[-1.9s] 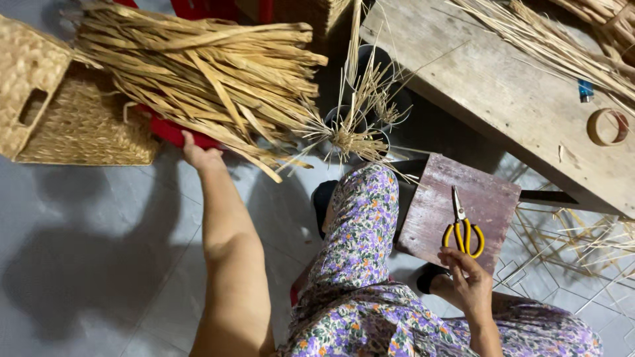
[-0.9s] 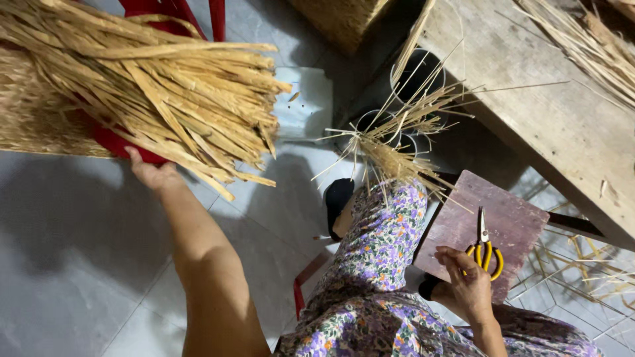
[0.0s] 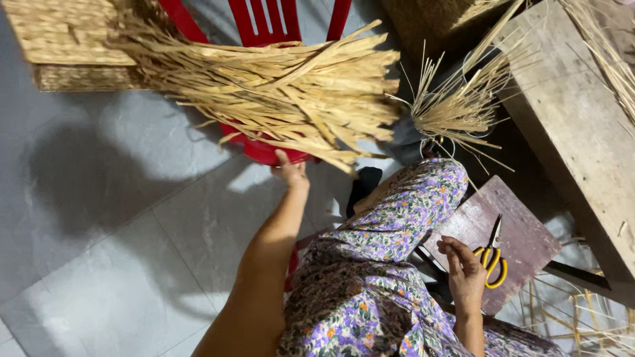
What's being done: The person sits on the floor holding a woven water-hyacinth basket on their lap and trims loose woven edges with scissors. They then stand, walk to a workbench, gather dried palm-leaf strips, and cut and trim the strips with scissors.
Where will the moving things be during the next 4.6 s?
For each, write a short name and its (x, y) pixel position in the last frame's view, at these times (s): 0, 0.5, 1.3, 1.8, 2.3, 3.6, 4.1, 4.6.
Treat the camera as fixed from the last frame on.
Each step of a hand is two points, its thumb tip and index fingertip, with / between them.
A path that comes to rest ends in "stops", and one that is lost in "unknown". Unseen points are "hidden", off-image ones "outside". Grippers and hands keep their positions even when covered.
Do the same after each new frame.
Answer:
red plastic chair: (268, 40) (284, 68) (281, 100) (296, 103) (281, 87) (226, 146) (221, 149) (221, 143)
bundle of dried leaf strips: (278, 91) (312, 118) (319, 129) (318, 129) (318, 129) (302, 171) stops
grey pipe holder with thin sticks: (446, 109) (446, 109) (446, 109) (446, 109) (446, 109) (419, 101) (414, 52) (415, 53)
left hand: (272, 140)/(267, 144) (333, 151)/(349, 159) (384, 201)/(387, 200) (433, 169)/(434, 160) (245, 17)/outside (154, 131)/(147, 123) (146, 136)/(132, 134) (143, 117)/(134, 117)
right hand: (449, 248)/(445, 239) (451, 256)/(449, 246) (456, 279)/(456, 271) (473, 277)/(474, 268) (489, 224)/(480, 220) (433, 86)/(422, 91) (424, 8)/(419, 17) (469, 30)/(469, 29)

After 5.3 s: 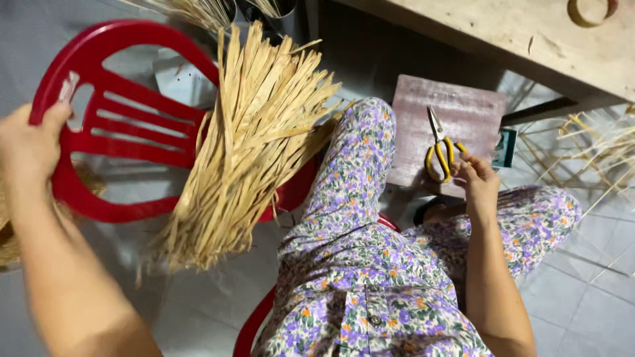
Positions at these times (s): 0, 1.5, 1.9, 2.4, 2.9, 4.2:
red plastic chair: (174, 134) (181, 114) (182, 109) stops
bundle of dried leaf strips: (248, 144) (275, 131) (269, 132) stops
yellow-handled scissors: (443, 147) (468, 176) (466, 179) (450, 204) (479, 184) (493, 219)
dried leaf strip: hidden hidden hidden (280, 95) (396, 203) (409, 230)
left hand: (64, 113)/(60, 116) (132, 65)/(122, 58) (249, 85)/(229, 82) (274, 123)/(276, 116) (385, 218)/(385, 206) (446, 177)/(451, 172)
right hand: (462, 162)/(460, 156) (451, 178)/(458, 160) (453, 191)/(460, 176) (433, 204)/(443, 179) (442, 167)/(455, 150) (433, 203)/(454, 176)

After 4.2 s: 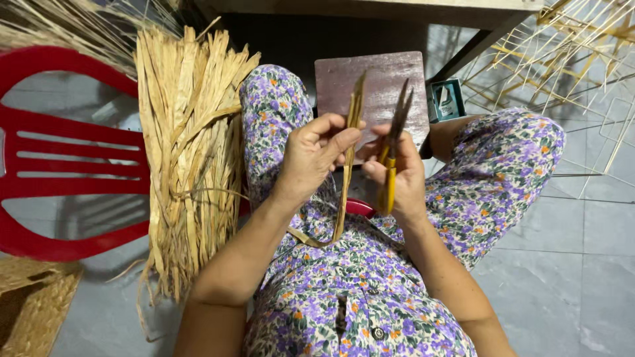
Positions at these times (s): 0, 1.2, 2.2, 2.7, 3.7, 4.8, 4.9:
yellow-handled scissors: (393, 151) (380, 179) (446, 152) (512, 148) (441, 159) (416, 139) (423, 125)
dried leaf strip: (344, 198) (357, 212) (379, 184) (374, 182) (356, 172) (296, 182) (298, 175)
left hand: (358, 132)/(364, 125) (366, 158)/(359, 140) (385, 215)/(385, 207) (246, 125)/(254, 109) (255, 152)/(275, 146) (306, 161)/(310, 164) (309, 155)/(319, 163)
right hand: (364, 165)/(377, 130) (348, 193)/(382, 139) (414, 146)/(428, 133) (484, 139)/(505, 132) (425, 141)/(437, 126) (393, 145)/(394, 128) (399, 136)/(400, 118)

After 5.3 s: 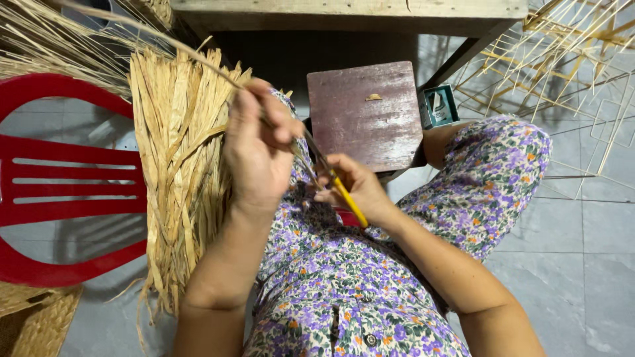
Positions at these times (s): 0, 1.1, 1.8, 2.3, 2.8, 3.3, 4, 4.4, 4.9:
yellow-handled scissors: (335, 180) outside (483, 9) (474, 47) (452, 15) (466, 19) (444, 31) (436, 39) (391, 78)
dried leaf strip: (273, 124) outside outside stops
dried leaf strip: hidden hidden (145, 122) (136, 102) (228, 88) (349, 71) (353, 113) (355, 118) (345, 115)
left hand: (239, 101)/(261, 97) (331, 86)/(325, 62) (152, 135)/(147, 134) (140, 118)/(134, 119) outside (373, 61)/(378, 59) (398, 66)/(396, 51) (388, 57)/(395, 53) (365, 36)/(366, 39)
right hand: (319, 197)/(319, 167) outside unknown

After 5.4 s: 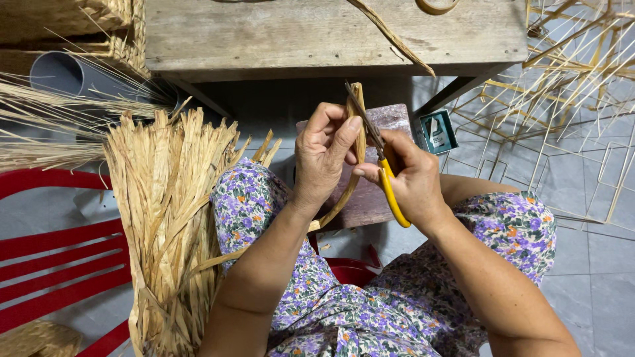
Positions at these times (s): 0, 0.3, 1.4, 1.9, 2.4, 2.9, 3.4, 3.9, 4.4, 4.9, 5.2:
yellow-handled scissors: (382, 162) (386, 160) (596, 129) (579, 122) (562, 115) (455, 144) (397, 161) (372, 179) (372, 169) outside (416, 81)
dried leaf strip: (334, 208) (333, 210) (385, 127) (357, 149) (369, 175) (305, 219) (314, 210) (308, 220) (258, 146) outside (343, 10)
left hand: (355, 122)/(356, 123) (360, 126)/(359, 127) (221, 119)/(240, 110) (110, 249)/(130, 238) (270, 215)/(299, 192) (303, 148)/(321, 144) (326, 169)/(337, 167) (256, 142)/(283, 139) (110, 125)/(107, 95) (279, 96)/(275, 81) (204, 110)/(198, 100)
right hand: (355, 171)/(373, 137) (360, 168)/(370, 142) (623, 90)/(616, 95) unknown

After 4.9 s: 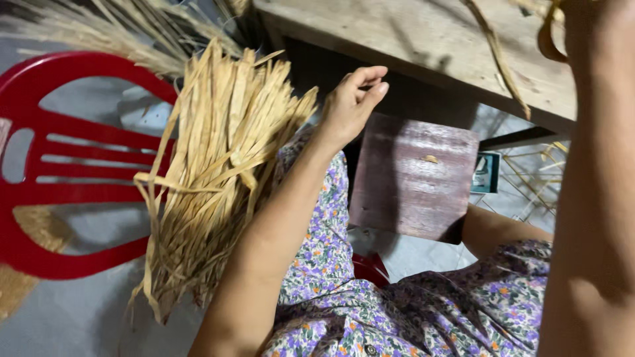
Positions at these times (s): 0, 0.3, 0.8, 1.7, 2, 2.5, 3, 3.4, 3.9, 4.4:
yellow-handled scissors: (552, 30) (514, 119) (514, 159) (553, 171) (553, 170) (536, 173) (481, 188) (460, 185) (457, 182) (465, 179)
dried leaf strip: (531, 8) (506, 25) (506, 25) (506, 25) (506, 25) hidden hidden hidden hidden hidden
dried leaf strip: hidden hidden (180, 110) (440, 191) (413, 208) (412, 223) (400, 214) (403, 211) (433, 180) (426, 190)
left hand: (384, 84)/(383, 67) (309, 70)/(309, 57) (185, 117)/(176, 116) (442, 199)/(451, 166) (484, 162)/(490, 155) (463, 177)/(474, 172) (443, 146)/(453, 142) (444, 143)/(452, 139) stops
right hand: (553, 5)/outside (511, 121)/(521, 102) (495, 165)/(504, 140) (512, 173)/(538, 144) (513, 174)/(539, 143) (498, 175)/(525, 148) (450, 185)/(480, 151) (429, 187)/(478, 152) (421, 187)/(476, 153) (437, 174)/(456, 158)

